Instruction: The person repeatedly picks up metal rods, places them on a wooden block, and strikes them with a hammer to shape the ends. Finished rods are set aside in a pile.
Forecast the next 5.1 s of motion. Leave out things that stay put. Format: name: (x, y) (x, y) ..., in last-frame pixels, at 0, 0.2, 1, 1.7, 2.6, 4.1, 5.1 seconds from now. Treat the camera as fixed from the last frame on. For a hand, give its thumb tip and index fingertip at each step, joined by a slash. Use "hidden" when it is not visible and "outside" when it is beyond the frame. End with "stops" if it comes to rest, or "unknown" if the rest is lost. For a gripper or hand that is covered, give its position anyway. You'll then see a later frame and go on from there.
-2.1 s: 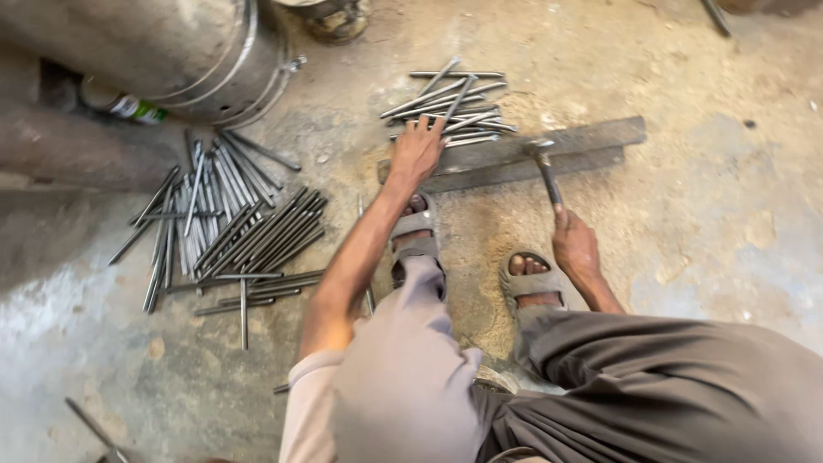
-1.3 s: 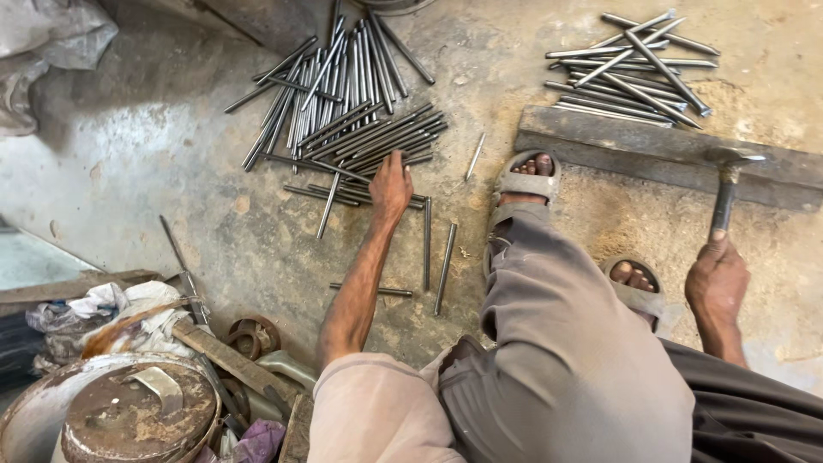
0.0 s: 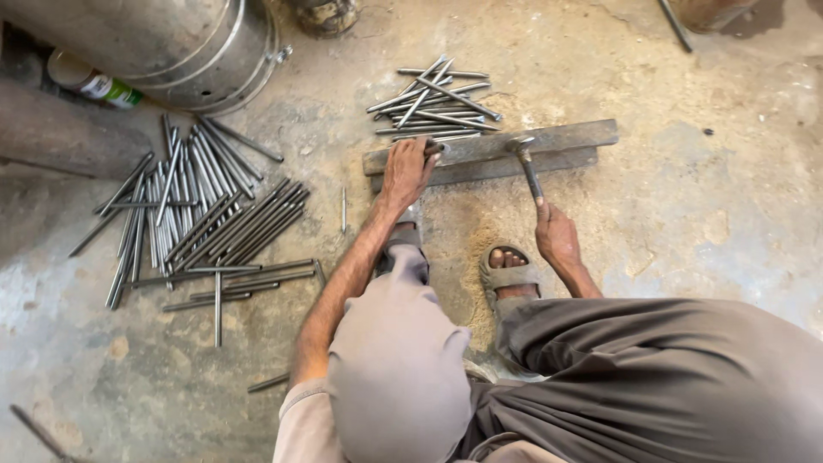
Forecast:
claw hammer: (531, 175) (536, 182) (547, 171) (560, 173) (556, 185) (558, 155) (539, 179)
steel rod: (426, 149) (474, 155) (476, 159) (475, 164) (472, 161) (469, 163) (440, 212)
left hand: (436, 156)/(428, 144) (447, 157)/(443, 147) (455, 169)/(447, 169) (454, 172)/(447, 171) (454, 176)/(444, 161) (447, 174)/(436, 171) (443, 211)/(437, 206)
right hand: (541, 200)/(541, 216) (546, 202)/(540, 229) (562, 198)/(555, 224) (567, 193)/(557, 220) (564, 210)/(554, 235) (569, 176)/(564, 201) (549, 203)/(545, 226)

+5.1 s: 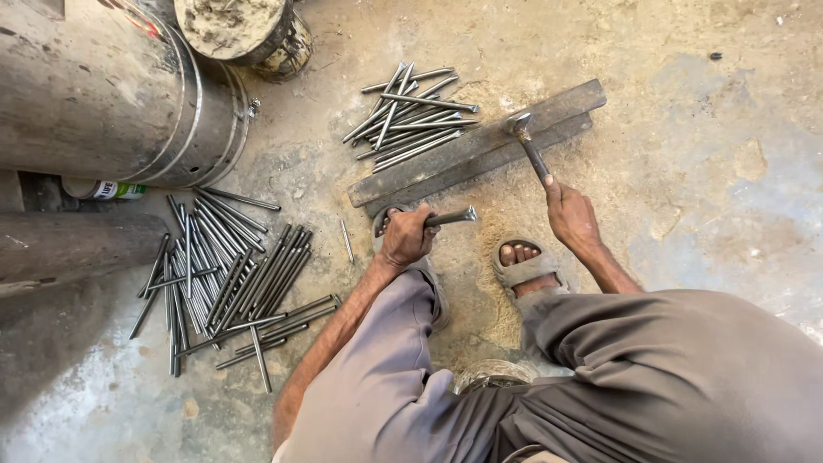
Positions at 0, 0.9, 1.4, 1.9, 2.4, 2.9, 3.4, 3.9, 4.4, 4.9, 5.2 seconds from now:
claw hammer: (534, 156) (527, 165) (553, 114) (564, 124) (581, 126) (547, 155) (539, 157) (545, 158) (559, 156) stops
steel rod: (437, 220) (453, 162) (458, 165) (458, 168) (456, 170) (445, 214) (440, 226) (413, 130) (408, 122) stops
steel rod: hidden hidden hidden hidden hidden hidden hidden hidden hidden (298, 270) (302, 243)
left hand: (440, 219)/(433, 215) (440, 173)/(425, 171) (442, 181)/(429, 181) (438, 184)/(431, 186) (434, 186)/(429, 186) (445, 216)/(435, 215) (444, 226)/(439, 223) (415, 138)/(397, 127) (311, 238)/(295, 235) (307, 261)/(303, 255) (314, 233)/(300, 233)
right hand: (550, 179)/(553, 202) (543, 191)/(548, 202) (578, 160)/(570, 179) (586, 164)/(579, 191) (580, 171)/(573, 192) (560, 179)/(565, 197) (552, 182)/(556, 197) (556, 183)/(560, 197) (570, 180)/(573, 207) (569, 173)/(576, 197) (569, 175)/(573, 196)

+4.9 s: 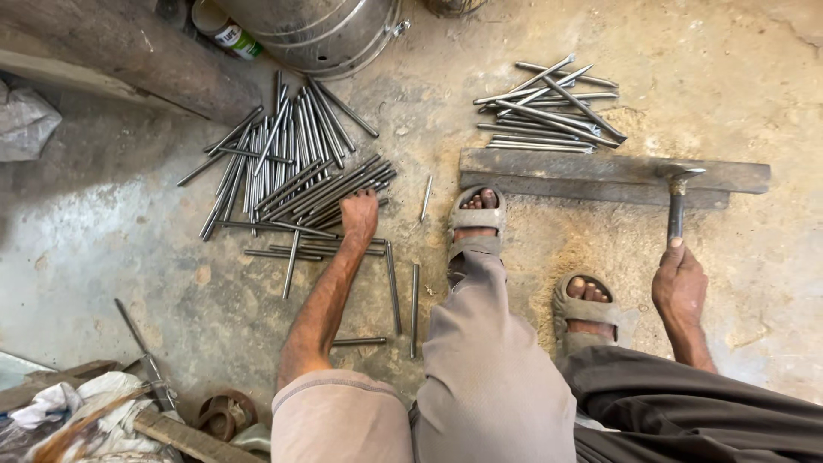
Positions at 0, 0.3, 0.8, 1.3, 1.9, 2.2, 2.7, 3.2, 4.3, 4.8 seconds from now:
claw hammer: (675, 215) (672, 215) (667, 206) (665, 198) (680, 159) (702, 193) (624, 200) (644, 210) (649, 194) (662, 175)
steel rod: (358, 201) (387, 177) (504, 136) (558, 167) (552, 165) (554, 167) (550, 169) (551, 175) stops
left hand: (370, 197)/(369, 189) (403, 174)/(390, 167) (513, 145)/(505, 134) (545, 176)/(536, 165) (537, 170)/(523, 167) (538, 173)/(524, 168) (536, 174)/(523, 169) (539, 183)/(525, 161) (541, 178)/(519, 173) (536, 185)/(516, 180)
right hand: (676, 239)/(664, 265) (675, 241)/(662, 262) (667, 235)/(659, 250) (672, 231)/(656, 251) (700, 205)/(670, 232) (691, 220)/(660, 227) (642, 226)/(637, 225) (650, 239)/(630, 264) (652, 229)/(635, 251) (659, 217)/(649, 233)

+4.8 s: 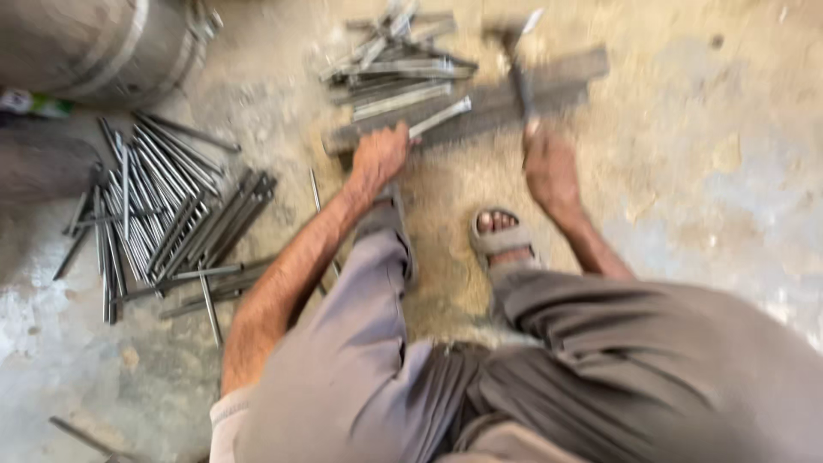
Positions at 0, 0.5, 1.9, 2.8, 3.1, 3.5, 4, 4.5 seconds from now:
claw hammer: (521, 87) (541, 94) (507, 115) (565, 85) (516, 140) (510, 137) (512, 135) (527, 138)
steel rod: (427, 125) (426, 125) (426, 122) (435, 126) (431, 125) (409, 184) (408, 80) (396, 86)
left hand: (418, 137)/(399, 138) (416, 139)/(398, 145) (419, 135)/(402, 142) (427, 140)/(406, 144) (422, 136)/(404, 139) (415, 189)/(408, 181) (409, 89)/(383, 86) (317, 179)/(304, 172)
right hand: (531, 130)/(531, 147) (546, 140)/(534, 163) (520, 145)/(523, 165) (561, 133)/(553, 148) (530, 166)/(534, 183) (520, 164)/(521, 180) (522, 164)/(522, 180) (536, 163)/(535, 191)

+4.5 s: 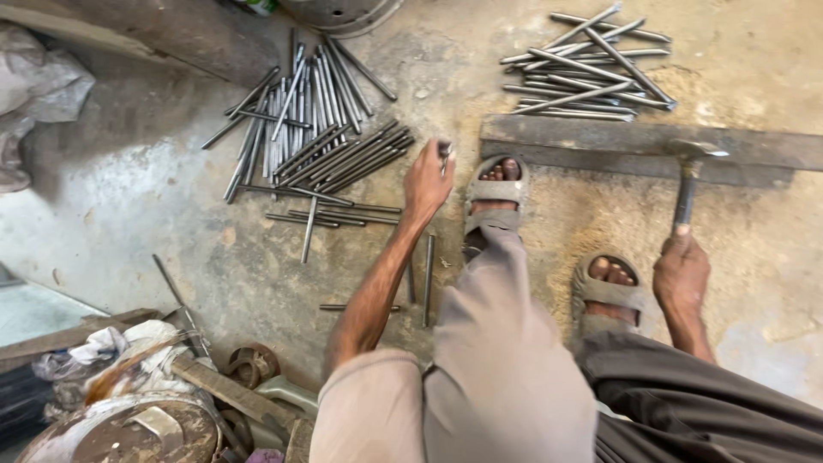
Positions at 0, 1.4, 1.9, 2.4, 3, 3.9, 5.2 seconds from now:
claw hammer: (684, 199) (710, 195) (715, 189) (745, 142) outside (715, 165) (694, 169)
steel rod: (444, 156) (574, 115) (579, 125) (589, 132) (588, 139) (581, 137) (592, 139)
left hand: (452, 155)/(443, 144) (544, 103)/(546, 97) (540, 144)/(538, 138) (563, 137)/(551, 134) (555, 151)/(546, 145) (557, 148)/(544, 139) (559, 148)/(550, 143)
right hand: (682, 229)/(664, 256) (715, 227)/(684, 253) (715, 225)/(684, 251) (750, 191)/(715, 219) (810, 177)/(770, 195) (709, 208)/(685, 233) (695, 198)/(674, 222)

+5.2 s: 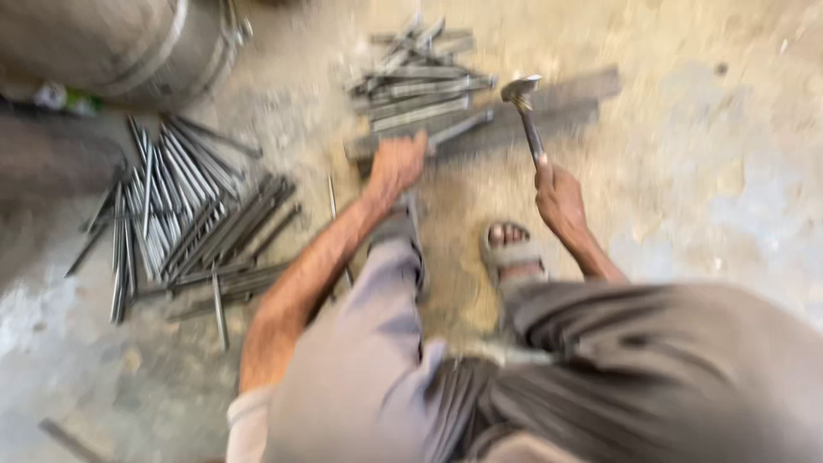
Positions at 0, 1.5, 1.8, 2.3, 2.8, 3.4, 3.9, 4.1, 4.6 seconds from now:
claw hammer: (531, 131) (536, 147) (534, 146) (513, 144) (521, 138) (540, 141) (545, 143) (546, 146) (566, 144)
steel rod: (449, 132) (441, 162) (441, 135) (442, 140) (441, 139) (410, 181) (443, 89) stops
left hand: (426, 149)/(417, 148) (432, 175)/(428, 161) (417, 149)/(410, 142) (406, 157)/(411, 148) (412, 156)/(422, 138) (409, 182)/(407, 174) (399, 98)/(376, 61) (362, 142)/(345, 123) (285, 226)/(269, 219)
right hand: (541, 154)/(537, 178) (545, 178)/(545, 194) (545, 176)/(544, 196) (523, 163)/(528, 190) (535, 157)/(538, 183) (548, 169)/(545, 181) (553, 170)/(549, 186) (552, 173)/(549, 193) (570, 167)/(568, 202)

